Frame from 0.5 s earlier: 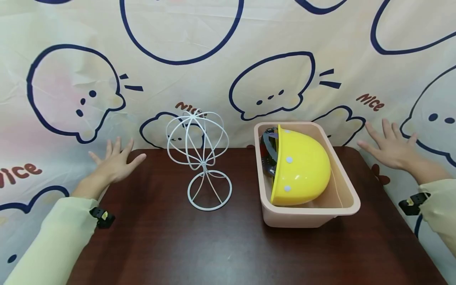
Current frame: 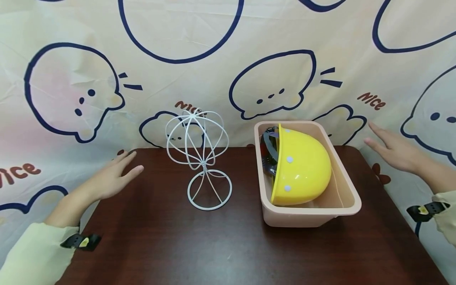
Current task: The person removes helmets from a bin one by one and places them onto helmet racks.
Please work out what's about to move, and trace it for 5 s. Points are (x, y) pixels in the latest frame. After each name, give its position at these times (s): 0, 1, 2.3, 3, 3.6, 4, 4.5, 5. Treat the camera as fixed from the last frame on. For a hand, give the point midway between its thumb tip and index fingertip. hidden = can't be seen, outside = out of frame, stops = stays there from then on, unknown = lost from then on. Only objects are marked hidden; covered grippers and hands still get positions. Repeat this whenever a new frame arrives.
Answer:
yellow hard hat: (300, 166) (300, 166) (300, 166) (302, 166) (302, 165) (301, 163) (306, 153) (304, 133)
left hand: (136, 160) (187, 187) (271, 166) (282, 176) (280, 173) (277, 163) (277, 151) (268, 137)
right hand: (363, 130) (344, 159) (334, 168) stops

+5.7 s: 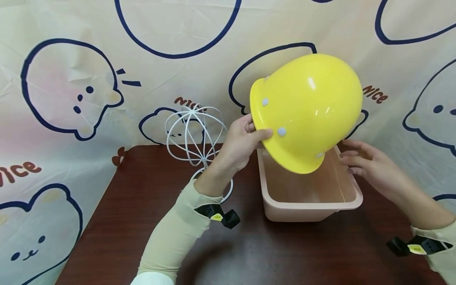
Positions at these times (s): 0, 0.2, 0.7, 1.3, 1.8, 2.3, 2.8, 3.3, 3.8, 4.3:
yellow hard hat: (308, 111) (311, 107) (317, 103) (313, 93) (307, 98) (301, 92) (278, 84) (242, 83) (214, 89) (198, 103)
left hand: (268, 123) (269, 121) (272, 125) (263, 115) (258, 121) (257, 115) (234, 111) (202, 109) (178, 115) (164, 127)
right hand: (339, 149) (331, 147) (331, 137) (338, 121) (333, 126) (327, 119) (306, 109) (273, 105) (247, 110) (232, 119)

